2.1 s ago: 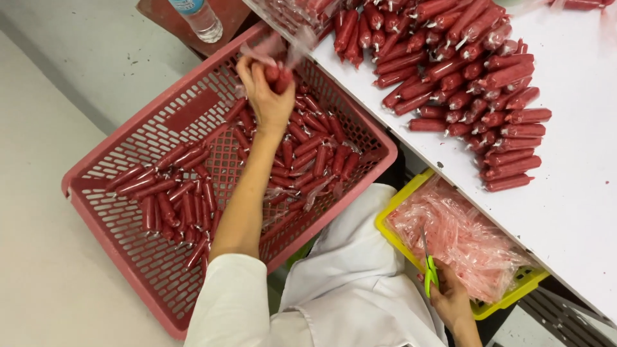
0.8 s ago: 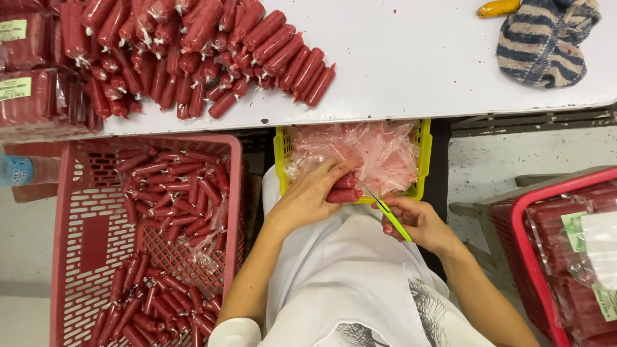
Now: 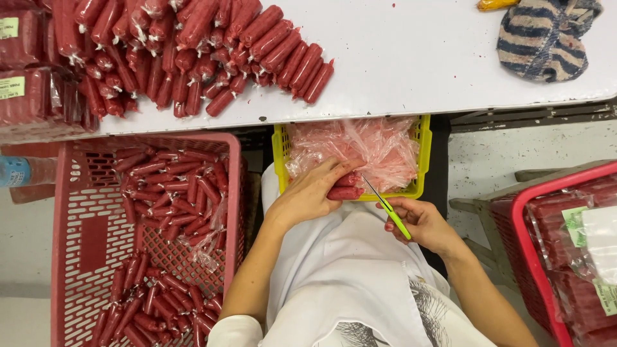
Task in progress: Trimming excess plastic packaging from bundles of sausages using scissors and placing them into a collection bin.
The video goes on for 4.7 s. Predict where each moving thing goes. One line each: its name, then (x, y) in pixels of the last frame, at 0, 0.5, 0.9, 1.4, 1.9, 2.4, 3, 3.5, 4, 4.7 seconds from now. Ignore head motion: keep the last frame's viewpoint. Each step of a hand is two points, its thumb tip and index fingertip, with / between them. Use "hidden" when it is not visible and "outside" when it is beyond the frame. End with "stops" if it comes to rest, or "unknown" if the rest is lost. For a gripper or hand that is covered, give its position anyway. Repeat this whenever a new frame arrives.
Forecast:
green-handled scissors: (387, 206) (387, 204) (376, 221) (363, 210) (366, 199) (368, 201) (376, 190) (347, 163) (341, 141) (342, 142)
bunch of red sausages: (344, 186) (350, 189) (303, 155) (313, 159) (317, 156) (314, 154) (308, 154) (180, 224) (154, 301) hidden
left hand: (338, 202)/(363, 163) (340, 202)/(363, 155) (320, 153)/(297, 133) (301, 141)/(314, 130) (314, 135)/(323, 125) (316, 143)/(311, 129) (308, 147)/(307, 131) (189, 214)/(166, 212) (165, 298)/(156, 296) (196, 332)/(181, 331)
right hand: (388, 227)/(382, 200) (386, 221)/(383, 194) (379, 241)/(371, 214) (360, 230)/(359, 201) (366, 218)/(355, 200) (371, 218)/(362, 205) (377, 205)/(365, 195) (353, 172)/(346, 156) (350, 155)/(336, 130) (354, 156)/(339, 132)

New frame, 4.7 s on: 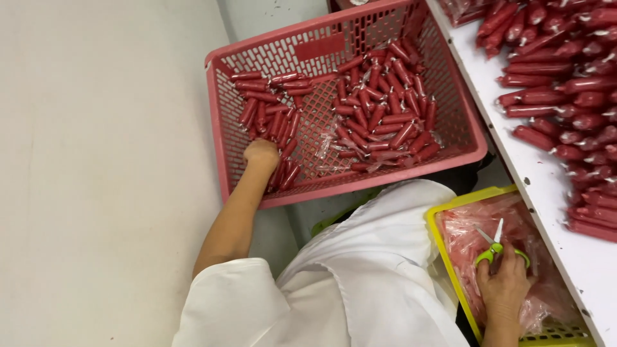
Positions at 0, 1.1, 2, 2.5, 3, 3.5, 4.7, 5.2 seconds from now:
green-handled scissors: (496, 248) (518, 284) (492, 280) (482, 278) (482, 264) (459, 269) (468, 305) (465, 302)
bunch of red sausages: hidden (409, 126) (404, 132) (391, 148) (393, 145) (464, 198) (506, 278) (500, 279)
left hand: (269, 162)/(261, 146) (411, 137)/(411, 127) (392, 135)/(414, 112) (385, 168)/(401, 132) (393, 162)/(398, 132) (470, 219)/(509, 166) (483, 278)/(565, 282) (478, 272)/(558, 288)
right hand: (485, 263)/(507, 243) (512, 297)/(527, 277) (490, 293)/(502, 274) (482, 294)/(493, 273) (479, 278)/(494, 261) (450, 286)/(466, 261) (457, 314)/(478, 296) (452, 308)/(476, 294)

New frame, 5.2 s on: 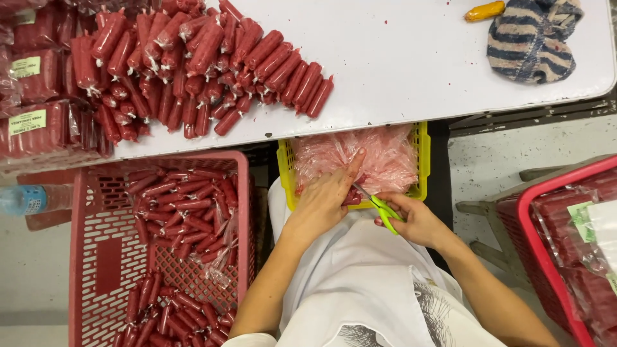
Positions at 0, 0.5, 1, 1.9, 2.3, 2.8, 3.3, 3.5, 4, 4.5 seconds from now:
green-handled scissors: (380, 206) (379, 209) (383, 210) (381, 210) (382, 207) (380, 190) (351, 190) (355, 193) (344, 197) (353, 199)
bunch of red sausages: (347, 195) (346, 192) (346, 190) (334, 187) (335, 189) (254, 213) outside outside outside outside
left hand: (340, 208)/(360, 153) (339, 206)/(357, 154) (340, 205)/(351, 152) (344, 208)/(325, 143) (339, 212)/(325, 146) (270, 223)/(216, 196) outside (145, 343)/outside outside (205, 285)/(177, 260)
right hand: (383, 221)/(375, 194) (385, 225)/(375, 196) (386, 226)/(378, 200) (385, 226)/(378, 200) (383, 226)/(376, 205) (380, 207)/(376, 191) (364, 209)/(347, 196) (364, 209)/(350, 193) (354, 217)/(342, 195) (359, 217)/(349, 198)

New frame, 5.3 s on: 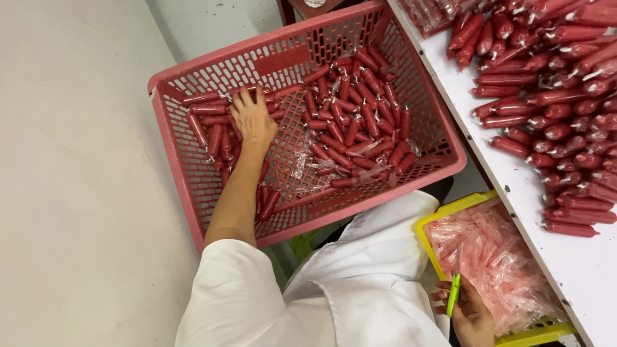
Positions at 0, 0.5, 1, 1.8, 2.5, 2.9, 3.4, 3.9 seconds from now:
green-handled scissors: (455, 280) (456, 284) (457, 287) (454, 292) (456, 288) (446, 286) (443, 287) (445, 292)
bunch of red sausages: hidden hidden (317, 73) (355, 97) (360, 114) (340, 150) (344, 161) (336, 161)
left hand: (266, 117)/(258, 86) (286, 103)/(283, 84) (327, 82)/(319, 76) (346, 97)/(359, 85) (349, 117)/(353, 101) (328, 157)/(340, 135) (347, 167)/(350, 146) (327, 177)/(335, 153)
right hand: (449, 298)/(456, 275) (448, 299)/(457, 278) (447, 301)/(456, 282) (445, 305)/(457, 287) (448, 305)/(460, 282) (440, 301)/(452, 279) (435, 301)/(447, 280) (438, 306)/(451, 283)

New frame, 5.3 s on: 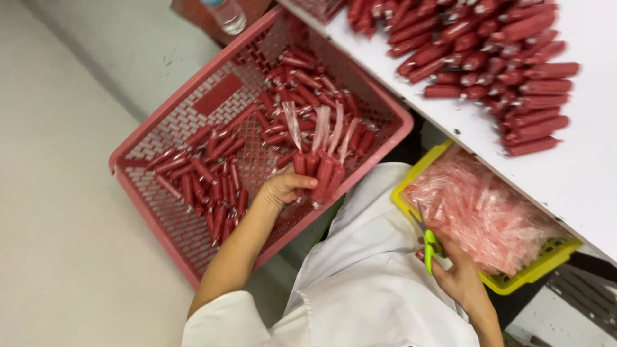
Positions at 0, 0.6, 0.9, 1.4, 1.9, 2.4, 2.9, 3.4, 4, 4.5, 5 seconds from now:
green-handled scissors: (428, 239) (477, 271) (476, 274) (472, 270) (473, 273) (475, 281) (468, 266) (465, 260) (472, 257) (475, 262) (470, 265)
bunch of red sausages: (317, 176) (482, 218) (489, 215) (459, 216) (463, 219) (471, 219) (492, 220) (490, 225) (468, 220) (470, 221) (466, 226)
left hand: (316, 185)/(328, 164) (472, 238)/(492, 220) (492, 231)/(500, 214) (447, 230)/(463, 216) (454, 232)/(479, 219) (462, 230)/(493, 215) (474, 219)/(492, 225) (485, 229)/(509, 221) (463, 224)/(486, 216) (471, 233)/(491, 220) (464, 248)/(472, 236)
right hand: (420, 257)/(428, 229) (466, 285)/(476, 259) (468, 289)/(477, 264) (465, 285)/(472, 261) (464, 289)/(471, 265) (466, 293)/(472, 268) (458, 281)/(473, 257) (459, 274)/(471, 249) (463, 275)/(480, 251) (468, 278)/(481, 256) (461, 276)/(474, 254)

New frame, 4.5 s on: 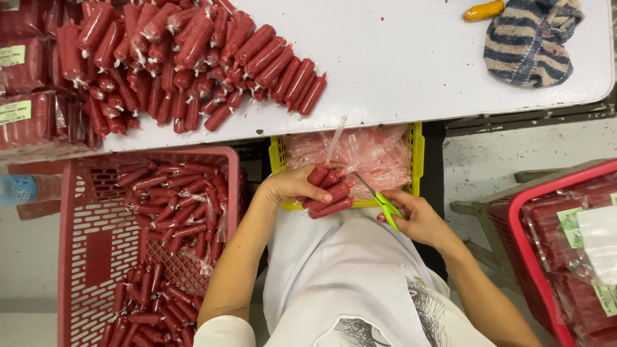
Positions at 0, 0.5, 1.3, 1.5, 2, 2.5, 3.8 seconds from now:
green-handled scissors: (381, 200) (380, 205) (382, 200) (384, 199) (390, 182) (355, 186) (364, 186)
bunch of red sausages: (328, 190) (332, 194) (332, 195) (330, 192) (316, 206) (152, 334) (107, 321)
left hand: (330, 203)/(347, 170) (340, 215)/(349, 193) (346, 211)/(354, 192) (338, 204)/(344, 186) (329, 211)/(336, 184) (167, 326)/(151, 291) (131, 303)/(108, 302)
right hand: (387, 217)/(380, 192) (381, 220)/(375, 194) (384, 215)/(375, 190) (387, 218)/(381, 193) (389, 201)/(386, 182) (363, 198)/(355, 185) (374, 199)/(364, 181)

